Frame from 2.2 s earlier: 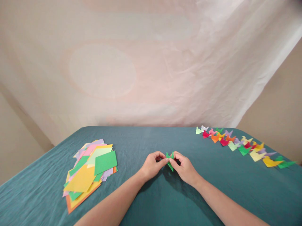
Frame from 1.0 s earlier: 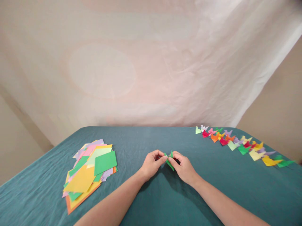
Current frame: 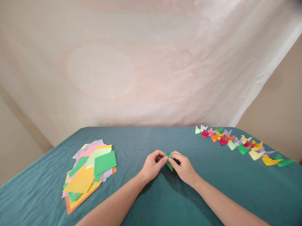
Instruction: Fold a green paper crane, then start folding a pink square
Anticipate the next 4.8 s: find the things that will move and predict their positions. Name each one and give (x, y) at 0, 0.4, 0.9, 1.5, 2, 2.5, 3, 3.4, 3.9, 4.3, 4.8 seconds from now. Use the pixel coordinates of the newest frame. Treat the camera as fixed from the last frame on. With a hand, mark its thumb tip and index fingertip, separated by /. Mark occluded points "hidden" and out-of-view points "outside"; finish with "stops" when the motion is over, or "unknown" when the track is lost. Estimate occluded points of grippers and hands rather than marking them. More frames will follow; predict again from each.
left hand: (167, 158)/(166, 159) (167, 157)/(165, 159) (167, 158)/(165, 160) (168, 159)/(167, 162) (165, 158)/(165, 160) (165, 159)/(165, 158) (165, 159)/(164, 160) (165, 159)/(165, 160) (165, 162)/(166, 160) (166, 164)/(165, 161) (169, 168)/(167, 159)
right hand: (170, 158)/(173, 166) (170, 158)/(173, 166) (169, 158)/(172, 164) (171, 157)/(172, 163) (170, 157)/(171, 163) (170, 157)/(170, 165) (170, 158)/(170, 161) (170, 158)/(171, 162) (170, 158)/(170, 161) stops

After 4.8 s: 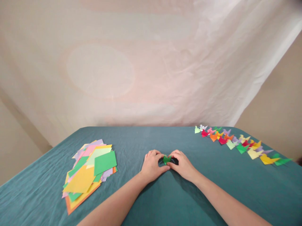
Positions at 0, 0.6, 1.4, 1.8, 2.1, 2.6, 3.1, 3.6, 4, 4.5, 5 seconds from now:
green paper crane: (167, 160) (167, 160) (167, 158) (167, 155) (168, 155) (169, 154) (168, 154) (167, 159) stops
left hand: (169, 168)/(167, 158) (161, 163)/(164, 153) (168, 162)/(167, 164) (166, 158)/(165, 161) (167, 158)/(165, 163) (166, 157)/(166, 161) (166, 157)/(168, 158) (165, 160)/(167, 157) (165, 162)/(167, 161) stops
right hand: (169, 163)/(168, 161) (171, 161)/(168, 156) (171, 159)/(169, 161) (169, 160)/(171, 162) (170, 160)/(173, 164) (171, 159)/(175, 163) (173, 154)/(172, 157) (170, 157)/(169, 160) (169, 161)/(168, 161) (173, 162)/(168, 158) (173, 162)/(169, 157)

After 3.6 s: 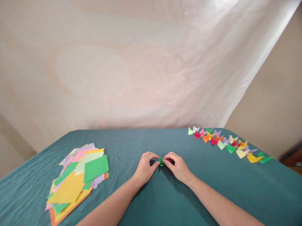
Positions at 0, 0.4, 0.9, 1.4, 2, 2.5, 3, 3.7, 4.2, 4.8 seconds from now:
right hand: (164, 160)/(163, 163) (163, 164)/(163, 164) (167, 165)/(163, 161) (168, 164)/(163, 160) (165, 165)/(163, 163) (164, 166)/(160, 162) (164, 167)/(160, 158) (165, 164)/(163, 163) stops

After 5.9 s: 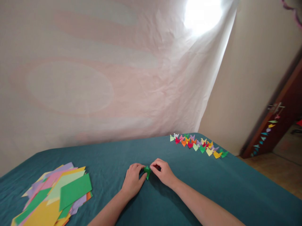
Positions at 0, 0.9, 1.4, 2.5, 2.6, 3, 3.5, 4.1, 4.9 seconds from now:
green paper crane: (148, 171) (161, 157) (189, 134) (197, 137) stops
left hand: (146, 173)/(147, 169) (145, 174)/(146, 167) (145, 174)/(147, 167) (147, 172)/(147, 167) (147, 172)/(147, 167) (147, 172)/(147, 167) (147, 173)/(148, 169) (144, 175)/(146, 171) (66, 175)/(58, 176)
right hand: (153, 167)/(151, 169) (166, 153)/(165, 154) (194, 132)/(194, 132) unknown

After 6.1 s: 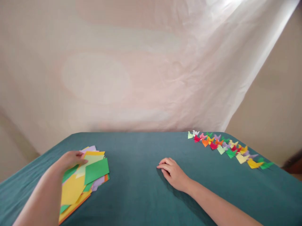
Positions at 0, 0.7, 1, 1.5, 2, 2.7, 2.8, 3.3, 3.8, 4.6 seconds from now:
pink paper square with orange sheets stuck behind it: (82, 156) (80, 157) (83, 154) (91, 140) (145, 164) (152, 165) (153, 165) (153, 165) (154, 166) (152, 165)
left hand: (87, 159)/(84, 158) (85, 155)/(82, 159) (83, 152)/(82, 154) (79, 138)/(80, 138) (141, 152)/(143, 154) (144, 155)/(147, 157) (145, 155)/(147, 156) (144, 155)/(147, 156) (145, 156)/(147, 158) (142, 154)/(144, 156)
right hand: (164, 170)/(157, 169) (163, 173)/(157, 172) (162, 173)/(157, 172) (162, 173)/(156, 172) (161, 173)/(157, 161) (164, 170)/(157, 163) (165, 170)/(157, 162) (165, 169)/(158, 160) (166, 168)/(158, 159) (165, 170)/(157, 168)

